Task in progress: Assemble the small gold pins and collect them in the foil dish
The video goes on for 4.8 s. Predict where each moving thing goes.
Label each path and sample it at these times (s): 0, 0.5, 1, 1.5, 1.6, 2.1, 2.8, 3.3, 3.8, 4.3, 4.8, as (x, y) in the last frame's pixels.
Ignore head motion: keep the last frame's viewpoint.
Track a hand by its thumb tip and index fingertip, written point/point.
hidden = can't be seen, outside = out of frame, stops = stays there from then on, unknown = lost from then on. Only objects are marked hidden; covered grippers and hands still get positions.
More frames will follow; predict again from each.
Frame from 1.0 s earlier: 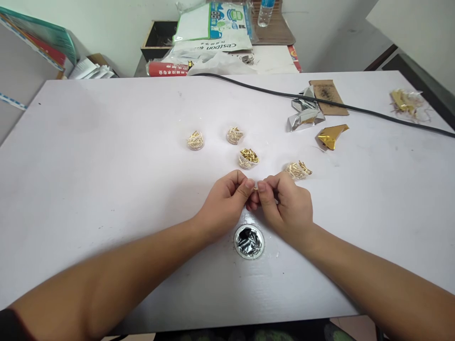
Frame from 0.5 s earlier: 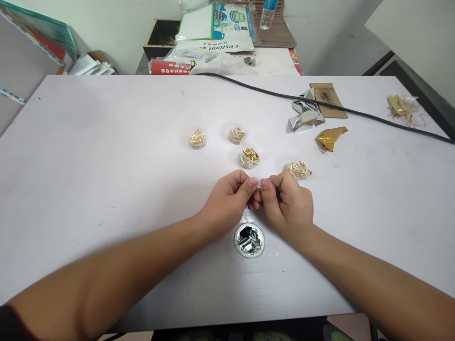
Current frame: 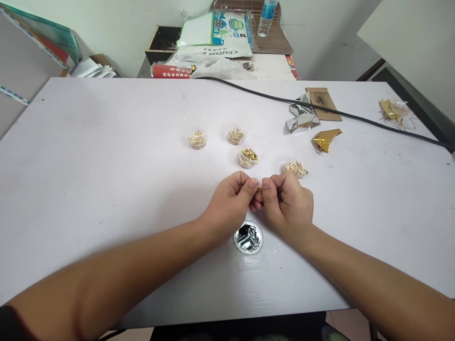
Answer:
right hand: (262, 180)/(271, 196) (262, 182)/(272, 199) (260, 183)/(270, 200) (261, 180)/(269, 199) (262, 179)/(269, 199) (264, 176)/(268, 196) (256, 185)/(257, 186) (261, 186)/(260, 180) (261, 186)/(261, 181) (261, 187)/(262, 184) (259, 190)/(261, 186)

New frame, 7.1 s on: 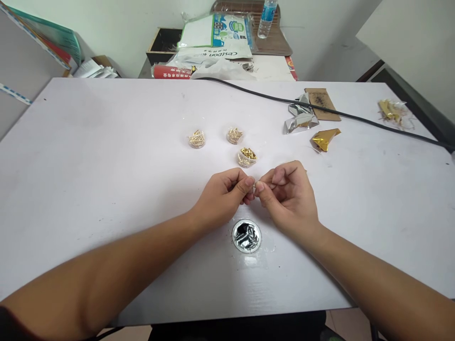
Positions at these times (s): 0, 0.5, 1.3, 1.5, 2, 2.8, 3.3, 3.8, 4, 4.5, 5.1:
small gold pin: (255, 188) (262, 182) (263, 181) (262, 182) (260, 185) (255, 187) stops
left hand: (264, 175)/(249, 195) (261, 179)/(249, 188) (260, 181)/(252, 188) (257, 181)/(256, 185) (258, 180)/(256, 186) (258, 177)/(255, 175) (261, 178)/(255, 174) (259, 180)/(253, 170) (257, 180)/(251, 167) (260, 185)/(245, 169) (255, 189)/(249, 172)
right hand: (255, 183)/(278, 183) (264, 178)/(275, 178) (264, 177)/(274, 178) (264, 178)/(273, 178) (263, 180)/(271, 179) (259, 182)/(268, 181) (258, 182)/(268, 181) (256, 184)/(266, 182) stops

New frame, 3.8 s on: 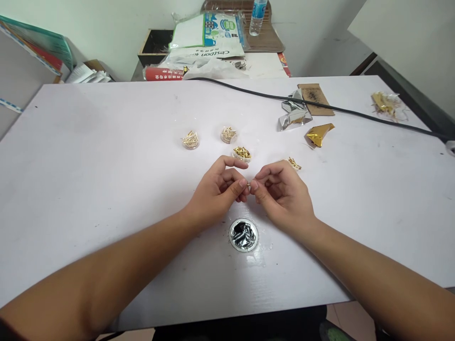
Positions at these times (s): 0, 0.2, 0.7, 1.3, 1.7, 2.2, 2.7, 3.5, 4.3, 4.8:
left hand: (252, 179)/(246, 169) (250, 180)/(244, 167) (253, 184)/(238, 169) (249, 188)/(242, 172) (246, 190)/(252, 181) (243, 185)/(248, 176) (243, 181)/(243, 172) (245, 177)/(241, 181) (255, 174)/(243, 194) (254, 172)/(243, 193)
right hand: (249, 183)/(259, 181) (249, 184)/(258, 181) (246, 184)/(259, 182) (246, 184)/(259, 180) (246, 183)/(257, 182) (246, 178)/(251, 180) (248, 182)/(246, 179) (252, 175)/(251, 192) (251, 177)/(256, 195) (248, 178)/(253, 196)

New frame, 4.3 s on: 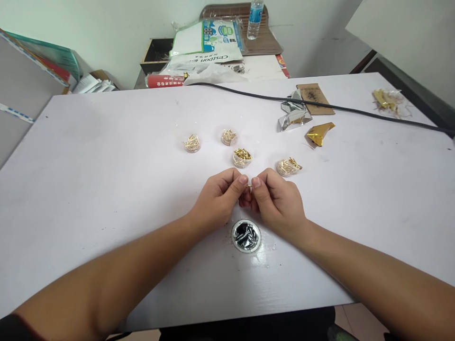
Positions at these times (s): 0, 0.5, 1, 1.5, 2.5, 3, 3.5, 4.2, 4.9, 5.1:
small gold pin: (250, 185) (248, 184) (247, 185) (248, 187) (248, 184) (248, 180) (243, 175) (229, 175) (232, 176) (233, 177)
left hand: (255, 175)/(244, 195) (254, 173)/(244, 194) (254, 175)/(243, 194) (248, 178)/(241, 195) (250, 184)/(240, 197) (247, 178)/(240, 191) (243, 170)/(238, 188) (233, 171)/(230, 191) (241, 183)/(239, 171) (241, 185)/(239, 176)
right hand: (251, 178)/(257, 196) (248, 179)/(254, 196) (247, 181)/(255, 196) (247, 184)/(256, 199) (244, 178)/(256, 197) (245, 176)/(250, 194) (242, 173)/(249, 178) (229, 175)/(229, 178) (236, 172)/(246, 179) (235, 173)/(247, 180)

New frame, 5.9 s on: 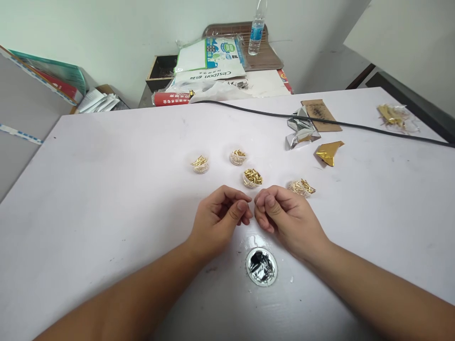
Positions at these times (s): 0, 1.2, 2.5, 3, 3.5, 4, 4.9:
left hand: (249, 199)/(246, 203) (256, 202)/(245, 218) (248, 214)/(249, 231) (248, 215)/(253, 231) (252, 208)/(245, 218) (248, 202)/(244, 215) (257, 205)/(248, 227)
right hand: (264, 192)/(258, 207) (257, 204)/(259, 197) (245, 207)/(249, 201) (247, 208)/(244, 200) (251, 203)/(251, 205) (256, 201)/(259, 205) (255, 203)/(258, 199)

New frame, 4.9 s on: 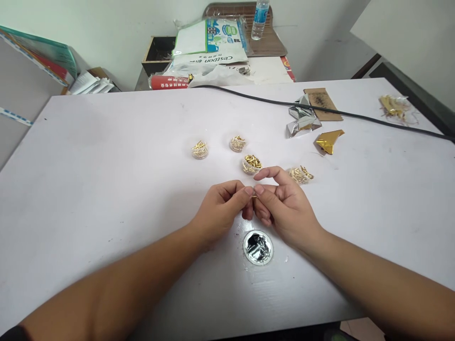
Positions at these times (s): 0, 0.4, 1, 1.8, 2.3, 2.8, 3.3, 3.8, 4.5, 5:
right hand: (253, 183)/(256, 181) (253, 182)/(254, 181) (251, 182)/(252, 185) (251, 182)/(252, 184) (251, 181)/(252, 184) (255, 182)/(251, 187) (253, 185)/(251, 186) (252, 183)/(250, 185) (252, 183)/(251, 192) (251, 184)/(254, 196)

